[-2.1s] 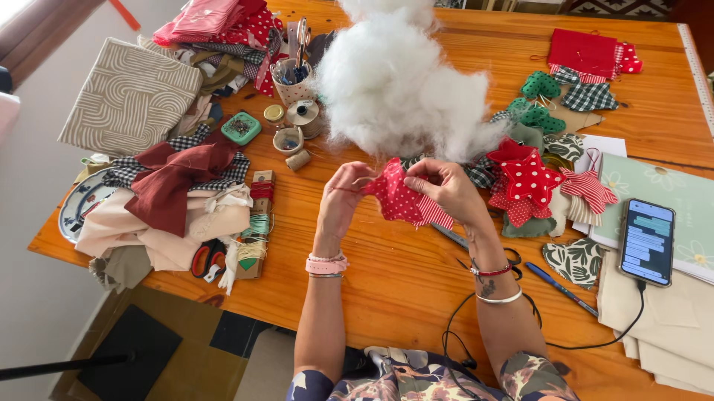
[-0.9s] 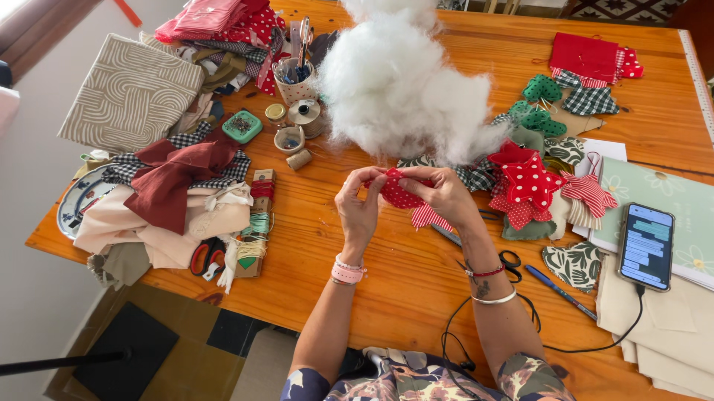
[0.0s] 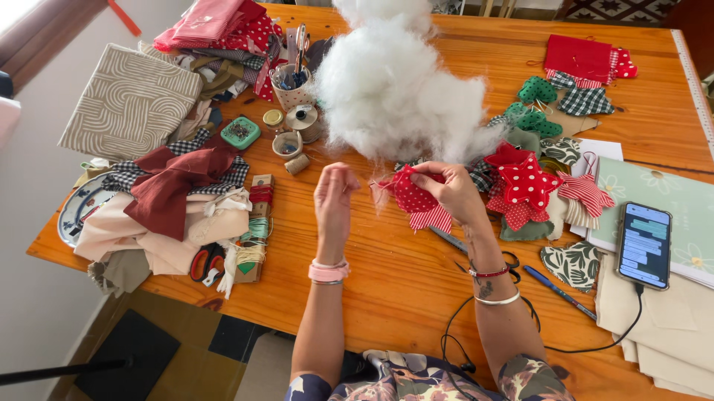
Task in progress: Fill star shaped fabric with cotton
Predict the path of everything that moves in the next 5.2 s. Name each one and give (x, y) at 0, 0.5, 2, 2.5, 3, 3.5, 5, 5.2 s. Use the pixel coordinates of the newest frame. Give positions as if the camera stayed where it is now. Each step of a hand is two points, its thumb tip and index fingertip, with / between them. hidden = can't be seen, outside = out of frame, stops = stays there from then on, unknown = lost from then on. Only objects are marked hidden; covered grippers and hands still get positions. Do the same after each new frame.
red polka-dot fabric star: (409, 190) (405, 194) (388, 182) (388, 184) (388, 188) (386, 184) (386, 179) (385, 179)
left hand: (337, 172)/(345, 169) (391, 180)/(395, 179) (384, 177)/(385, 173) (383, 178)/(384, 175) (382, 178)/(384, 177) stops
right hand: (408, 180)/(406, 177) (403, 169)/(413, 154) (393, 178)/(384, 176) (393, 180)/(385, 176) stops

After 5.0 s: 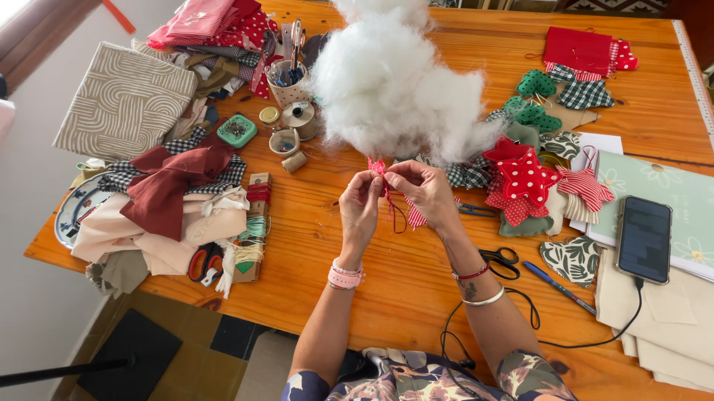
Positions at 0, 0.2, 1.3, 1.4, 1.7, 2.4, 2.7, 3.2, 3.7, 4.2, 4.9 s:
red polka-dot fabric star: (382, 177) (381, 177) (381, 173) (379, 165) (389, 184) (398, 199) (408, 198) (424, 186) (431, 189) (383, 186) (396, 224)
small tuft of white cotton stuffing: hidden hidden hidden hidden hidden hidden hidden (444, 111) (542, 49) (413, 120) (433, 122)
left hand: (380, 176)/(384, 178) (379, 177)/(385, 179) (381, 185)/(376, 181) (375, 183)/(374, 179) (384, 181)/(381, 178) (389, 187)/(395, 187) (397, 193)/(396, 194) (429, 166)/(427, 160) (424, 167)/(427, 170) (378, 203)/(379, 194) (397, 196)/(392, 203)
right hand: (385, 176)/(385, 171) (386, 177)/(386, 171) (385, 184)/(385, 183) (385, 183)/(386, 181) (388, 184)/(390, 176) (399, 182)/(398, 173) (405, 173)/(402, 162) (433, 120)/(424, 120) (546, 69)/(567, 69) (392, 180)/(401, 133) (415, 190)/(433, 136)

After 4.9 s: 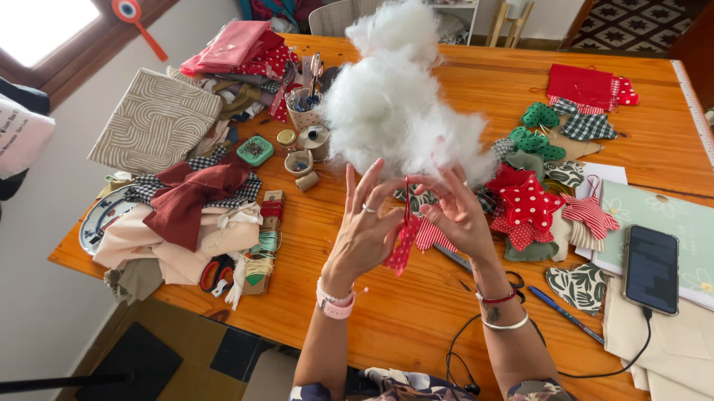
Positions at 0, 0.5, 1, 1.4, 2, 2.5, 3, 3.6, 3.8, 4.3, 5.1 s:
red polka-dot fabric star: (403, 241) (424, 228) (402, 230) (412, 222) (424, 207) (411, 209) (417, 206) (422, 204) (422, 212) stops
small tuft of white cotton stuffing: (440, 147) (446, 145) (423, 163) (398, 182) (393, 182) (392, 188) (391, 200) (415, 204) (417, 204) (408, 202) (411, 207)
left hand: (404, 214)/(400, 220) (410, 213)/(409, 212) (398, 196)/(396, 197) (385, 196)/(383, 201) (393, 196)/(386, 200) (396, 197)/(396, 197) (405, 204)/(400, 207) (418, 213)/(416, 214) (407, 209)/(412, 214) (403, 210)/(399, 196) (408, 211)/(418, 222)
right hand: (421, 209)/(440, 159) (431, 193)/(444, 150) (407, 201)/(418, 174) (410, 191)/(414, 188) (399, 199)/(407, 185) (405, 189)/(405, 190) (408, 190)/(410, 191) (420, 184)/(416, 191) stops

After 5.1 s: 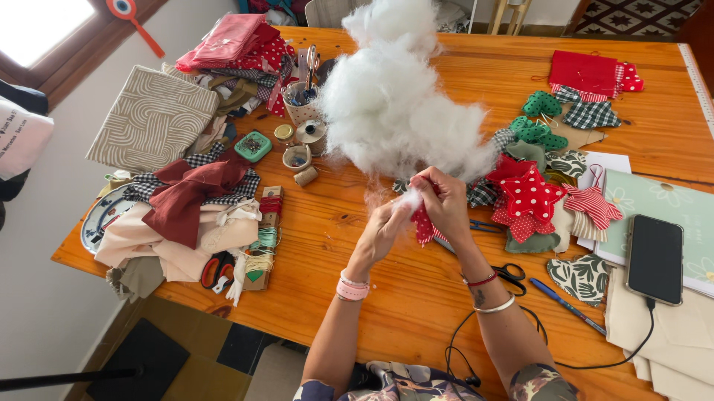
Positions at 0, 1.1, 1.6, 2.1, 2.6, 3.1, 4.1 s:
red polka-dot fabric star: (421, 212) (406, 219) (419, 222) (396, 212) (388, 182) (399, 175) (396, 204)
small tuft of white cotton stuffing: (408, 202) (392, 211) (401, 214) (398, 211) (396, 209) (410, 202) (404, 217)
left hand: (405, 206)/(416, 216) (400, 209)/(394, 199) (408, 218)/(405, 202) (403, 215)/(393, 212) (399, 195)/(390, 187) (406, 211)/(398, 185) (393, 207)/(397, 204)
right hand: (413, 177)/(412, 186) (399, 198)/(398, 204) (406, 199)/(406, 200) (392, 210)/(388, 212) (402, 199)/(400, 193) (407, 193)/(408, 184) (402, 198)/(392, 192)

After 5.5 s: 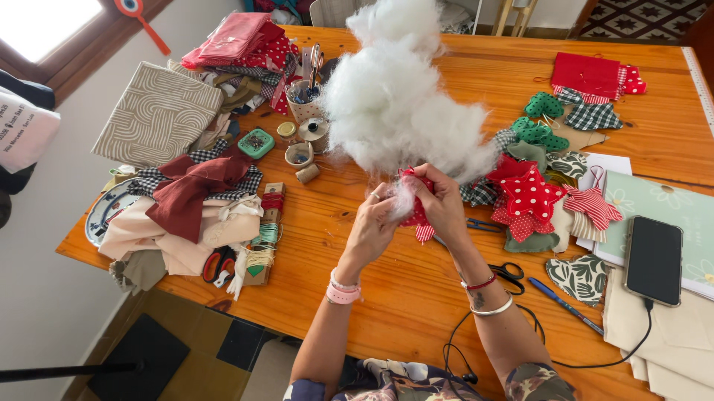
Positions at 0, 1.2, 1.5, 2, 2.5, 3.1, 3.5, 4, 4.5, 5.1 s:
small tuft of white cotton stuffing: (400, 200) (395, 182) (409, 186) (408, 189) (408, 182) (412, 191) (411, 196) (402, 188) (406, 184) (412, 194)
left hand: (400, 217)/(404, 204) (413, 202)/(384, 185) (415, 201)/(413, 201) (418, 200)/(405, 202) (422, 197)/(397, 176) (420, 204)/(414, 222) (419, 211)/(412, 209) (421, 209)/(390, 192) (404, 193)/(413, 207) (425, 209)/(420, 213)
right hand: (408, 181)/(406, 183) (416, 173)/(414, 181) (420, 173)/(415, 175) (419, 173)/(413, 178) (425, 165)/(420, 174) (413, 171)/(412, 177) (414, 171)/(411, 177) (417, 168)/(416, 174) (413, 170)/(415, 176) (411, 173)/(413, 179)

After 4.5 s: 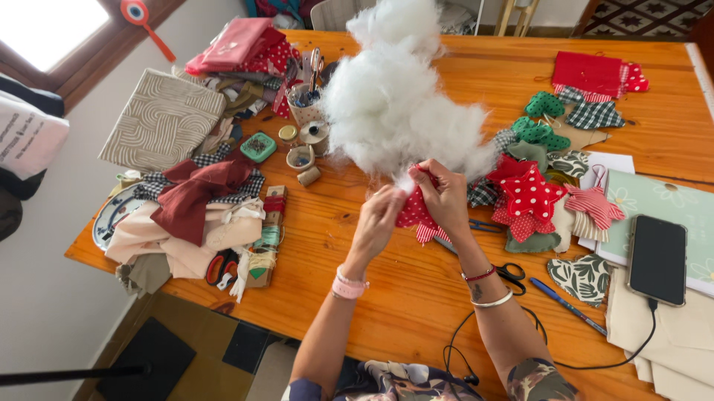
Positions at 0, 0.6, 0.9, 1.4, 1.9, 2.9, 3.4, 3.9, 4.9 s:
small tuft of white cotton stuffing: (404, 184) (410, 194) (404, 183) (411, 195) (413, 193) (406, 199) (408, 182) hidden hidden
left hand: (402, 193)/(411, 207) (423, 209)/(418, 213) (388, 192)/(374, 182) (417, 202)/(399, 203) (425, 213)/(415, 201) (417, 207)/(406, 213) (413, 196)/(417, 179) (418, 200)/(410, 196) (431, 211)/(403, 199)
right hand: (411, 170)/(413, 176) (409, 173)/(411, 179) (415, 168)/(415, 176) (408, 174)/(410, 180) (409, 172)/(411, 181) (403, 188)/(408, 194) (408, 188)/(411, 187) (411, 179)/(415, 183) (407, 181)/(410, 189)

